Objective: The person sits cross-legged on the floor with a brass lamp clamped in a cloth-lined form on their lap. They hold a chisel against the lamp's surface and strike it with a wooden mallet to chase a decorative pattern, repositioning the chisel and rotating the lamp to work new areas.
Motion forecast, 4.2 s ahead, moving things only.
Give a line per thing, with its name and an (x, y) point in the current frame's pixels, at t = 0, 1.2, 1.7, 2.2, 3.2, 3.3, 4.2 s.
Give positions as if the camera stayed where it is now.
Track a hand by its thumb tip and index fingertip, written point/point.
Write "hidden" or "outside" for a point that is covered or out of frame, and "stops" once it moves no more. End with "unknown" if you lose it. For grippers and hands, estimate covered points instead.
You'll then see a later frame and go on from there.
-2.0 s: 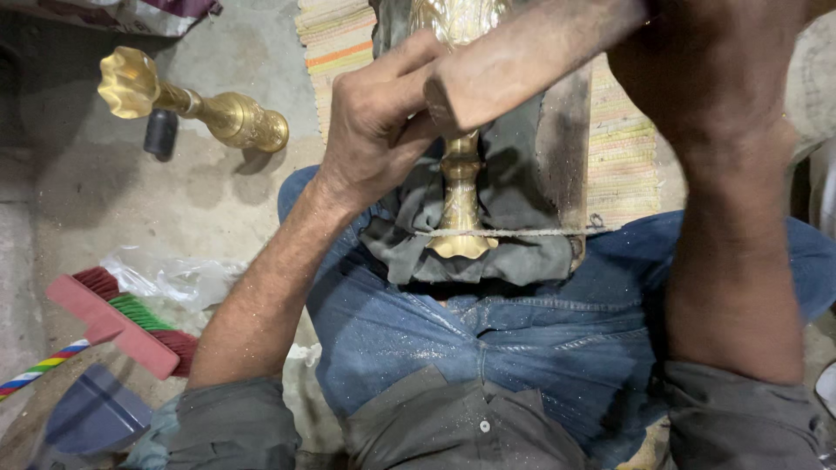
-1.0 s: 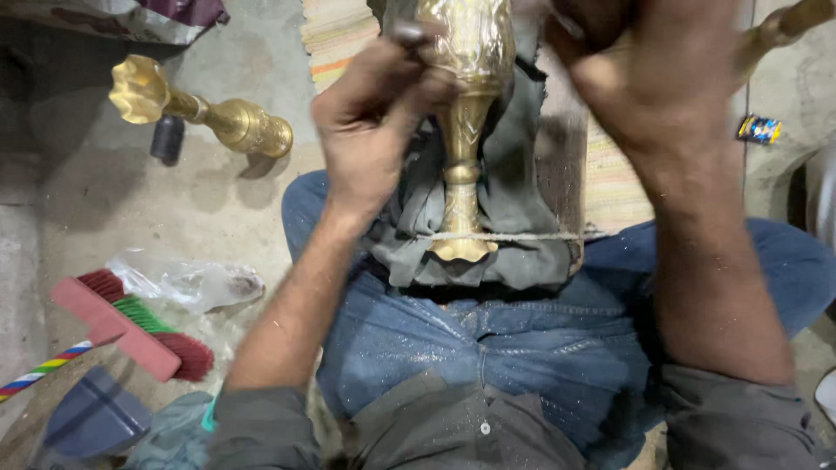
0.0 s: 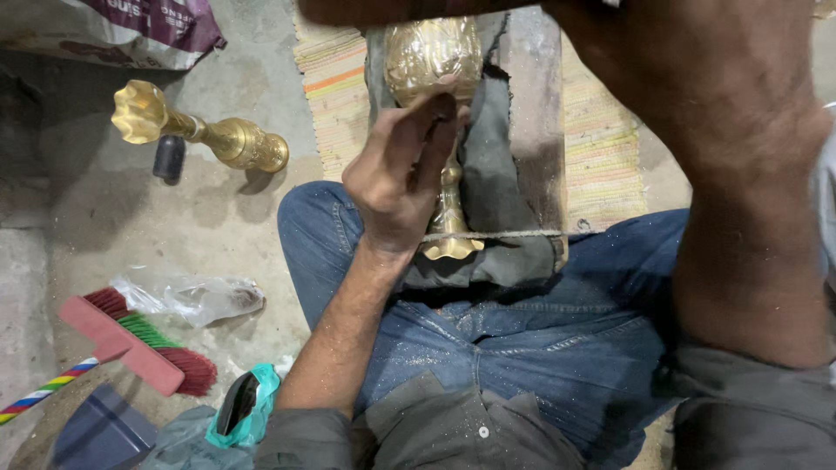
wooden mallet: (457, 7) (495, 68) (480, 63) (464, 44) (484, 62) (479, 46) hidden
dark steel chisel: (440, 111) hidden hidden (424, 103) (429, 96) stops
left hand: (454, 112)/(437, 83) (430, 127)/(409, 113) (443, 119)/(419, 93) (446, 118)/(416, 88) (452, 114)/(424, 86) stops
right hand: (590, 24)/(629, 7) (593, 67)/(618, 68) (598, 60)/(621, 65) (572, 57)/(589, 49) (576, 71)/(600, 76) (572, 71)/(597, 76) (574, 68)/(585, 57)

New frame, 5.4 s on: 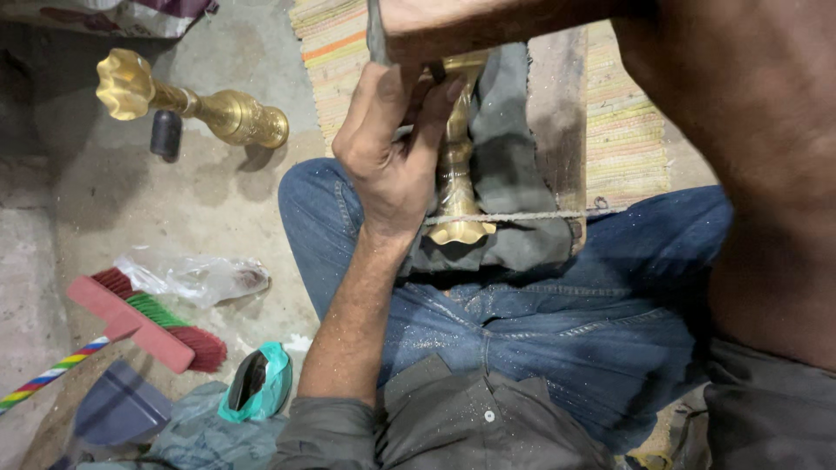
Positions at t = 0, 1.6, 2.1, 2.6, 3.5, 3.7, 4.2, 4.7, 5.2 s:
wooden mallet: (536, 16) (527, 8) hidden hidden hidden outside outside outside outside
dark steel chisel: (436, 70) (437, 61) (436, 50) (436, 67) (397, 55) (425, 65) hidden hidden hidden
left hand: (453, 84)/(428, 38) (457, 88)/(432, 45) (454, 89)/(431, 41) (456, 91)/(437, 48) (429, 80)/(396, 41) (453, 80)/(421, 46) (460, 89)/(422, 51) (458, 77)/(425, 43) (458, 75)/(430, 53)

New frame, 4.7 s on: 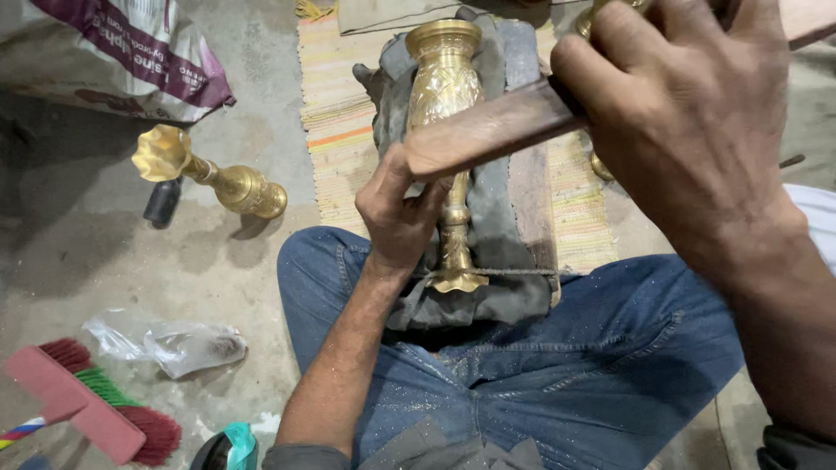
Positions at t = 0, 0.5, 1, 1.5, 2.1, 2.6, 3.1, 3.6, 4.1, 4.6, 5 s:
wooden mallet: (542, 111) (532, 106) (525, 95) (529, 90) (521, 105) (526, 88) (519, 93) (517, 109) (522, 103) (526, 93) (529, 86)
right hand: (585, 79)/(594, 69) (608, 75)/(615, 86) (587, 75)/(595, 58) (579, 96)/(582, 64) (587, 93)/(579, 63) (586, 89)/(583, 60) (598, 84)/(584, 60) (570, 84)/(573, 54) (586, 103)/(580, 68) (579, 95)/(577, 71) (588, 101)/(588, 86)

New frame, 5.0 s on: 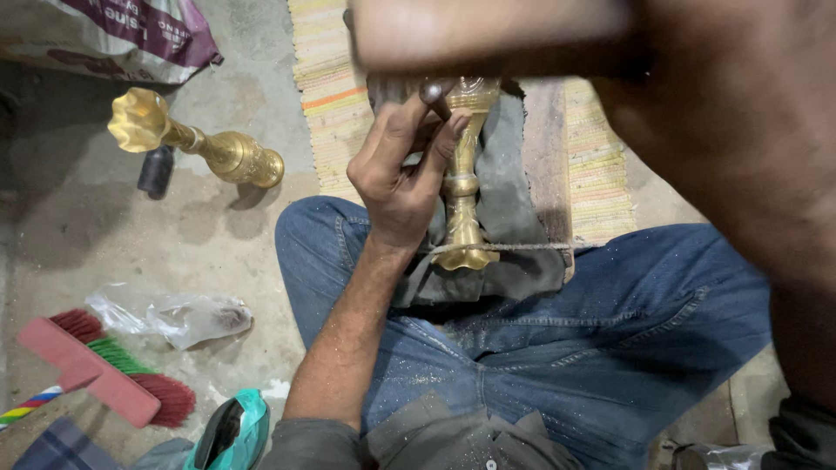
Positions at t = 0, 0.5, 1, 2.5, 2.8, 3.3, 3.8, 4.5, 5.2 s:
wooden mallet: (542, 34) (573, 20) (540, 30) hidden (553, 36) (564, 13) (609, 28) (535, 44) (539, 48)
dark steel chisel: (438, 103) (440, 99) (447, 98) (449, 92) (452, 102) (450, 92) (451, 92) (451, 106) (345, 101)
left hand: (460, 124)/(436, 84) (463, 121)/(440, 83) (468, 123)/(446, 82) (468, 122)/(447, 82) (469, 123)/(446, 84) (468, 125)/(450, 84) (468, 125)/(450, 87) (466, 129)/(448, 93) (371, 114)/(356, 79)
right hand: (611, 50)/(611, 33) (601, 57)/(599, 28) (605, 53)/(598, 16) (604, 53)/(604, 37) (610, 48)/(615, 25) (605, 47)/(604, 28) (600, 58)/(603, 33) (597, 56)/(594, 36) (469, 80)/outside

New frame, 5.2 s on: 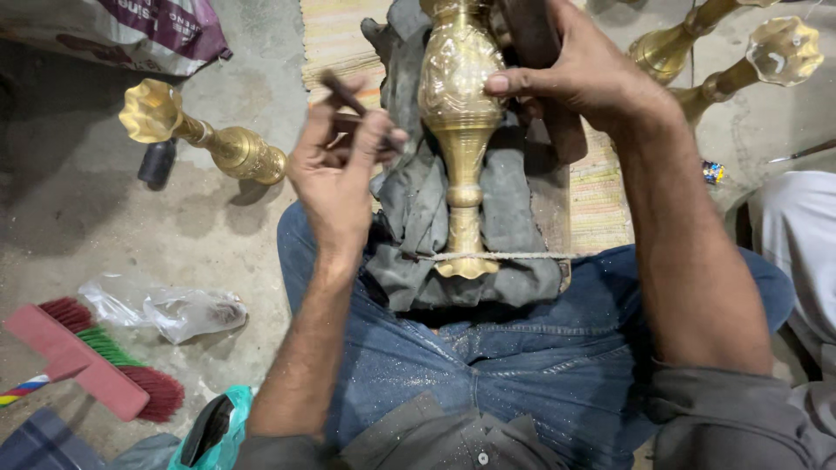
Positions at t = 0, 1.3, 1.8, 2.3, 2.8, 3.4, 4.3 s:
wooden mallet: (546, 65) (631, 68) (609, 72) (551, 77) (557, 73) (630, 73) (648, 77)
dark steel chisel: (355, 104) (487, 108) (484, 106) (480, 116) (480, 115) (492, 109) (494, 112)
left hand: (381, 119)/(368, 84) (479, 147)/(482, 95) (479, 146)/(484, 102) (476, 144)/(484, 94) (477, 145)/(485, 91) (481, 143)/(490, 91) (482, 148)/(493, 99)
right hand: (478, 92)/outside (578, 75)/(603, 74) (569, 75)/(589, 76) (571, 75)/(595, 66) (574, 74)/(593, 66) (590, 78)/(597, 70) (599, 79)/(612, 59)

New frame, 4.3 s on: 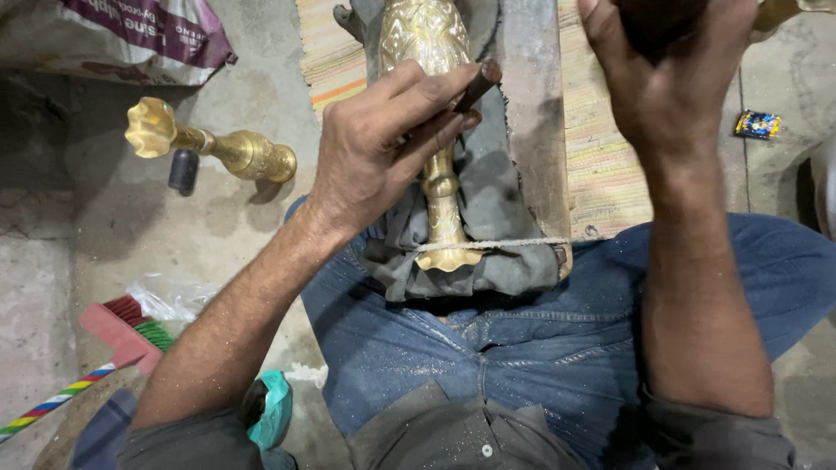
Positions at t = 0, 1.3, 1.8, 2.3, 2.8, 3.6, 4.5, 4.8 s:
wooden mallet: (660, 23) (680, 19) (664, 24) (634, 30) (560, 19) (633, 22) (579, 31) (669, 25)
right hand: (601, 34)/(613, 8) (631, 42)/(640, 45) (605, 41)/(621, 17) (602, 51)/(607, 42) (601, 47)/outside (602, 29)/(605, 3) (612, 41)/(627, 15) (618, 31)/outside

